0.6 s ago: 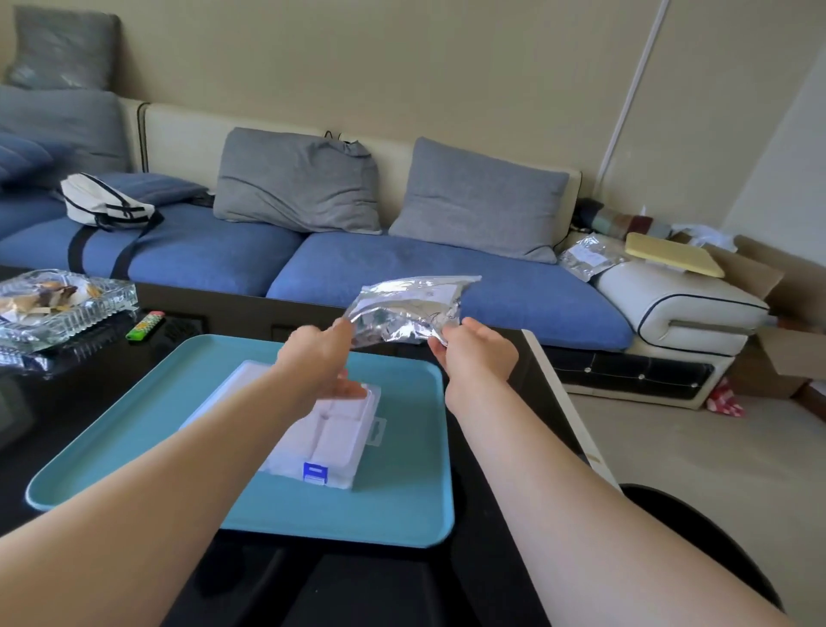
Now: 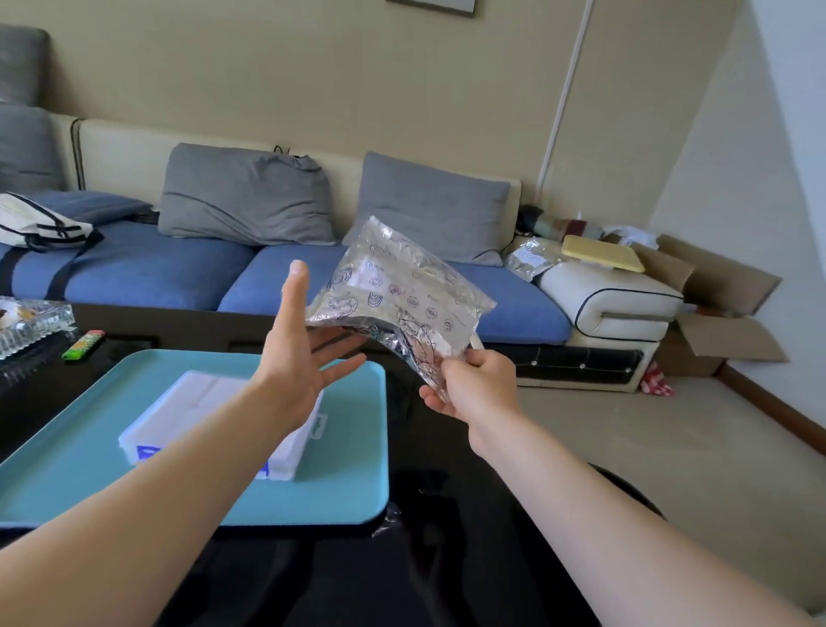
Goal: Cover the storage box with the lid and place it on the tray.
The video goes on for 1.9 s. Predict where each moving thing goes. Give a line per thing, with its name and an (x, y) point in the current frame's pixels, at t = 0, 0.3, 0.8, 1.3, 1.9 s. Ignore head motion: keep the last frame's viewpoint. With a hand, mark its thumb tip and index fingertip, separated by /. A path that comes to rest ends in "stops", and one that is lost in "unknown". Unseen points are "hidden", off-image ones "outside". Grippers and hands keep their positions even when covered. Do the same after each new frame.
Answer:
silver foil zip bag: (400, 300) (443, 332) (459, 374) (464, 392) (628, 390)
left hand: (313, 271)/(350, 305) (362, 341)/(374, 347) (403, 364)/(408, 365) (407, 361)/(415, 375) (483, 426)/(486, 403)
right hand: (444, 365)/(442, 357) (504, 402)/(489, 394) (513, 385)/(505, 378) (550, 382)/(526, 383) (695, 406)/(684, 388)

